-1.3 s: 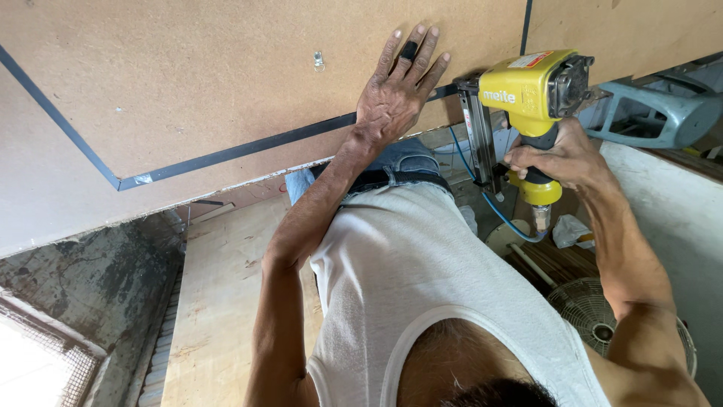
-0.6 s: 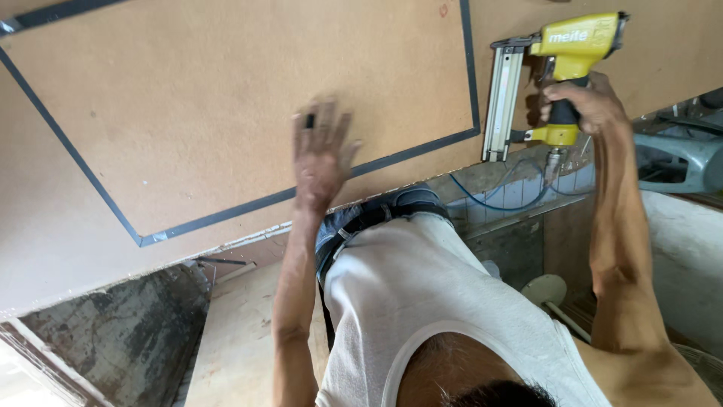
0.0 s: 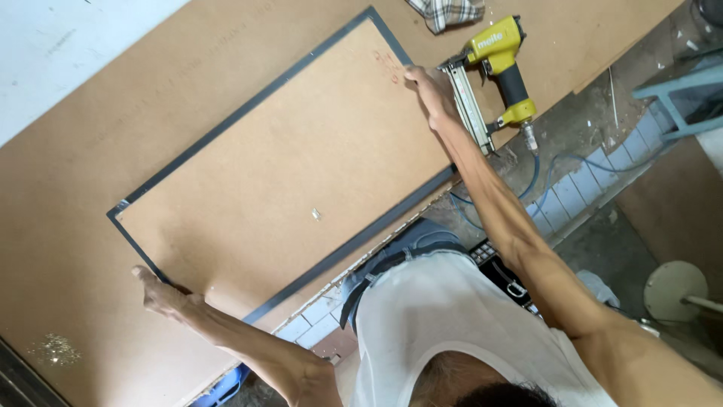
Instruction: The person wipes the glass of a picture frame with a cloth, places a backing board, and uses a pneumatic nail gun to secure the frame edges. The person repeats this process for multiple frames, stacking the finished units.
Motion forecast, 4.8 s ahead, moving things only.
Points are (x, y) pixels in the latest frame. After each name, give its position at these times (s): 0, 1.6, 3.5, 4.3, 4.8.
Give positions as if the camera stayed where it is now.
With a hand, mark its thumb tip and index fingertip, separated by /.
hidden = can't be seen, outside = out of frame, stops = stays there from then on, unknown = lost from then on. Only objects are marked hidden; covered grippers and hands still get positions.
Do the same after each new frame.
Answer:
silver picture frame with sword artwork: (288, 175) (585, 69) outside stops
plaid cloth: (447, 11) (426, 2) outside hidden hidden
left hand: (166, 259)/(144, 269) outside outside outside outside
right hand: (413, 72)/(414, 82) (655, 165)/(659, 169) outside (60, 295)/(14, 284) unknown

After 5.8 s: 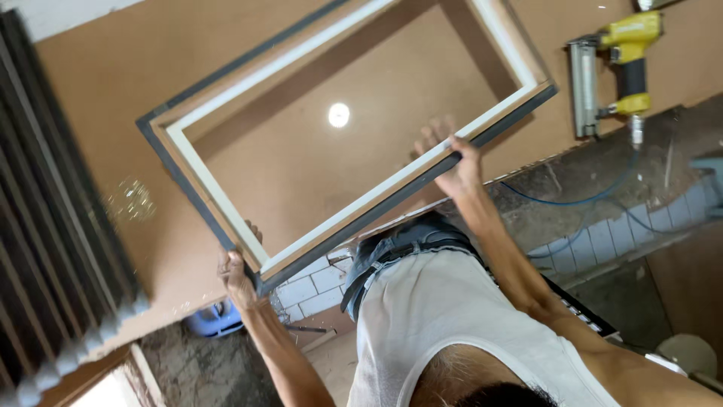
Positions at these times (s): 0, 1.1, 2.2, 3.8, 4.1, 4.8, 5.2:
plaid cloth: hidden hidden (463, 103) (317, 141) (293, 173) (488, 75) (282, 157)
black-backed picture frame with glass and white liner: (345, 124) (386, 108) (373, 93) stops
left hand: (234, 252)/(229, 229) (240, 201)/(229, 194) (249, 164)/(235, 157) (255, 159)/(246, 154) (243, 151)/(247, 153) (244, 153)/(232, 149) (246, 157)/(237, 148)

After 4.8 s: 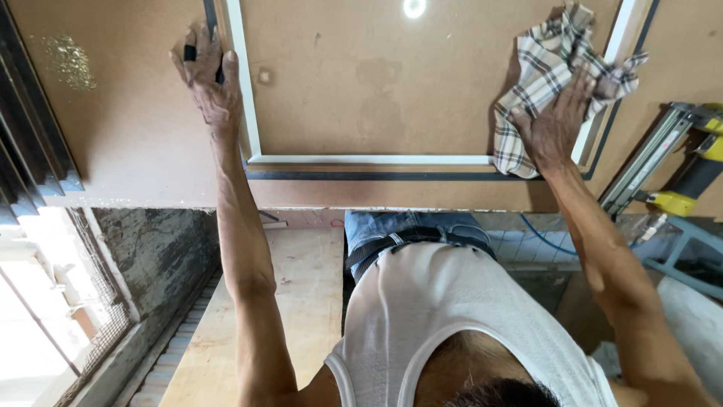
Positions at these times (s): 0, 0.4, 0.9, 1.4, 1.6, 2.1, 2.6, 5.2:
plaid cloth: (559, 90) (273, 83) (275, 40) (150, 25) stops
backing board with sword artwork: hidden hidden hidden (474, 304) (474, 304) (477, 311) (485, 298) (415, 66)
left hand: (232, 45)/(219, 27) (233, 52)/(226, 28) (241, 69)/(246, 46) (333, 95)/(325, 72) (419, 228)/(428, 226) (433, 234)/(440, 229) (433, 227)/(443, 218) unknown
right hand: (499, 114)/(549, 73) (268, 111)/(287, 57) (336, 96)/(331, 56) (484, 258)/(486, 251) (445, 289)/(449, 285) (473, 336)/(467, 351) (496, 326)/(493, 324) (581, 69)/(584, 65)

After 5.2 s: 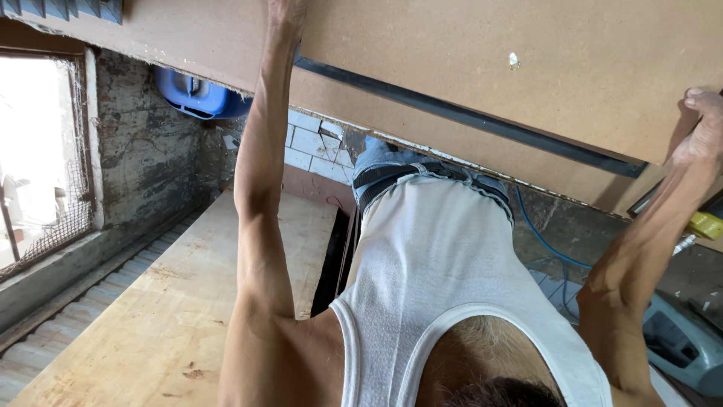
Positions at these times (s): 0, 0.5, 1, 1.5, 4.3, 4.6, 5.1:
yellow pneumatic nail gun: (698, 213) (698, 213) (698, 213) (698, 213) (698, 213) outside outside
black-backed picture frame with glass and white liner: (474, 113) (474, 113) (470, 62) (483, 26) (509, 20) stops
backing board with sword artwork: (497, 57) (487, 72) (455, 64) (487, 24) (509, 20) stops

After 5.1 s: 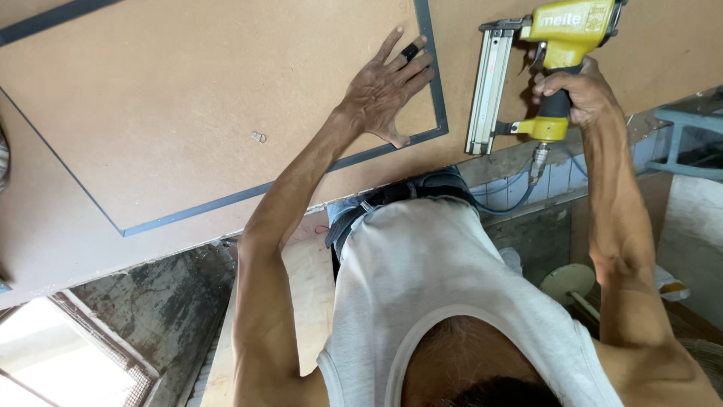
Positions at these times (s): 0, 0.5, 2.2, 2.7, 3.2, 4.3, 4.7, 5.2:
yellow pneumatic nail gun: (548, 62) (485, 78) (477, 38) (475, 29) (477, 19) outside outside outside
left hand: (401, 154)/(430, 71) (414, 120)/(429, 42) unknown
right hand: (539, 86)/(537, 60) (483, 114)/(487, 104) (496, 80)/(511, 40) (497, 73)/(507, 20) (493, 78)/(498, 61) outside (325, 33)/(320, 1) (286, 35)/(281, 4)

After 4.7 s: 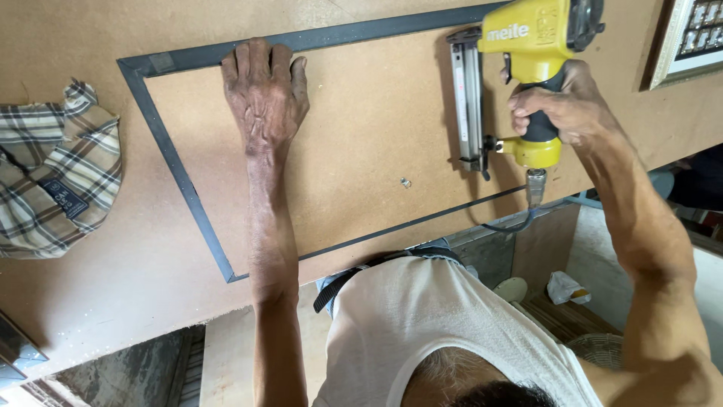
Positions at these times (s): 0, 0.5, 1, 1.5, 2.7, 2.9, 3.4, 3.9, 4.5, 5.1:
yellow pneumatic nail gun: (522, 77) (494, 70) (478, 84) (332, 68) (265, 103) (249, 104) (253, 123) (284, 197) (283, 213) (376, 231)
left hand: (299, 63)/(284, 55) (303, 59)/(287, 48) (296, 64)/(281, 43) (265, 78)/(225, 45) (247, 153)/(204, 131) (246, 146)/(209, 126) (253, 154)/(217, 136) (262, 221)/(236, 209) (261, 212)/(240, 201) (284, 231)/(268, 213)
right hand: (518, 105)/(511, 78) (485, 101)/(479, 74) (468, 116)/(460, 90) (344, 105)/(324, 76) (284, 139)/(269, 115) (270, 139)/(248, 114) (273, 157)/(254, 130) (308, 228)/(288, 202) (305, 246)/(292, 217) (388, 261)/(373, 235)

